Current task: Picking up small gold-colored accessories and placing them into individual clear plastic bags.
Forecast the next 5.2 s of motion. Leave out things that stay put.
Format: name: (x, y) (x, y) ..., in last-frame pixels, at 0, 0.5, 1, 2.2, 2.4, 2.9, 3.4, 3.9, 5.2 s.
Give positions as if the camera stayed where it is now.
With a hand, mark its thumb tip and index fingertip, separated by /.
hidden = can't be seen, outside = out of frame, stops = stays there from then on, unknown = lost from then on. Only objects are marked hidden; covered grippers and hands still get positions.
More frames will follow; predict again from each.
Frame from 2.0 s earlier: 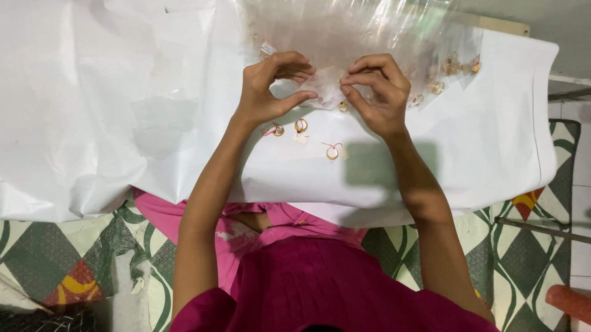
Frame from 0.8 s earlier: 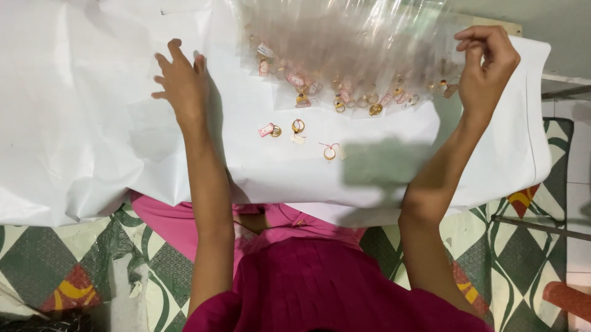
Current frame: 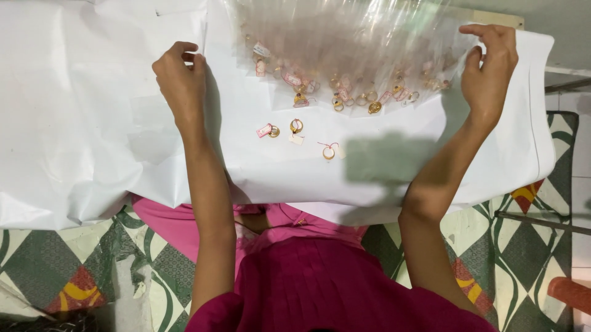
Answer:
gold ring with red stone and tag: (296, 125) (296, 125) (298, 126) (340, 78) (346, 73) (334, 83) (318, 80) (319, 75) (312, 104)
clear plastic bag: hidden (233, 43) (288, 65) (302, 82) (309, 83) (310, 97) (310, 94) (321, 85) (319, 89)
left hand: (197, 61)/(193, 49) (215, 28)/(164, 11) (288, 70)/(282, 64) (299, 81)/(294, 62) (305, 85)/(300, 76) (306, 92)/(307, 83) (312, 93)/(311, 75) (311, 85)/(302, 69) (210, 26)/(189, 12)
right hand: (478, 57)/(461, 29) (423, 37)/(412, 28) (304, 133)/(304, 128) (342, 85)/(344, 69) (351, 79)/(352, 66) (339, 87)/(344, 80) (321, 86)/(324, 76) (337, 78)/(346, 68) (339, 82)/(342, 78)

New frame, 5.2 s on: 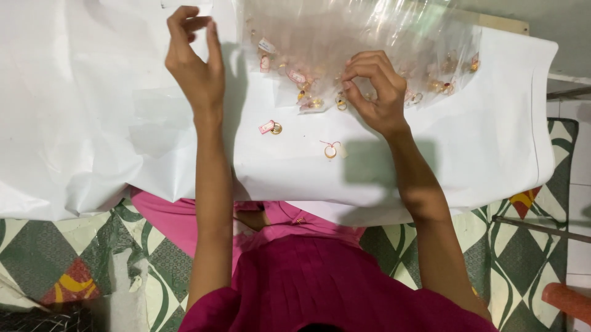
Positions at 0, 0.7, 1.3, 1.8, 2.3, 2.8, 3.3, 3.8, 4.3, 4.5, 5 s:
gold ring with pink tag: (276, 128) (277, 126) (316, 88) (346, 76) (329, 93) (322, 88) (317, 77) (319, 78) hidden hidden hidden
clear plastic bag: hidden (224, 41) (251, 50) (305, 82) (314, 108) (319, 102) (323, 87) (325, 85) (326, 78) (353, 77) (393, 82)
left hand: (215, 22)/(195, 7) (200, 26)/(170, 7) (246, 36)/(228, 31) (302, 85)/(287, 66) (312, 94)/(309, 81) (318, 95)/(314, 80) (312, 88)/(306, 68) (313, 88)/(307, 71) (299, 62)/(281, 40) (202, 53)/(181, 31) (201, 56)/(179, 29)
right hand: (343, 81)/(346, 77) (288, 137)/(271, 132) (321, 94)/(319, 79) (348, 80)/(356, 65) (329, 91)/(332, 89) (327, 92)/(325, 84) (335, 82)/(342, 69) (336, 83)/(333, 76) (341, 83)/(343, 77) (371, 67)/(374, 64) (410, 66)/(405, 61)

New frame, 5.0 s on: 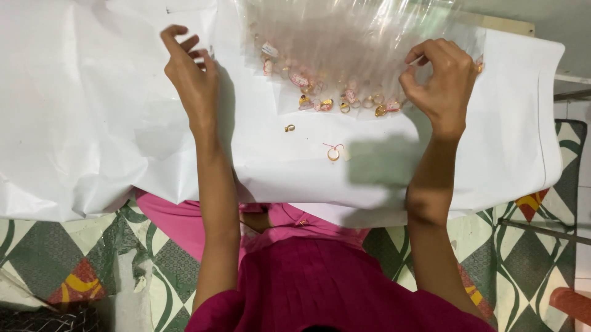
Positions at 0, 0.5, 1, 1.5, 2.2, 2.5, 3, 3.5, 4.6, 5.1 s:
gold ring with red string and tag: (333, 155) (333, 155) (336, 153) (329, 120) (326, 92) (325, 91) (316, 79) (316, 86) (320, 90) (310, 88)
clear plastic bag: hidden (262, 57) (280, 63) (302, 79) (322, 109) (321, 107) (322, 109) (327, 94) (329, 96) (327, 89)
left hand: (205, 55)/(183, 28) (253, 47)/(225, 32) (281, 67)/(273, 68) (300, 71)/(285, 47) (320, 92)/(322, 75) (323, 97)/(322, 80) (318, 85)/(310, 66) (320, 91)/(319, 85) (320, 94)/(321, 88) (308, 71)/(292, 47)
right hand: (414, 65)/(410, 60) (335, 106)/(330, 101) (340, 161)/(329, 149) (333, 124)/(329, 115) (334, 89)/(333, 90) (330, 96)/(332, 89) (341, 85)/(339, 57) (344, 83)/(347, 73) (340, 87)/(337, 81) (346, 86)/(343, 80)

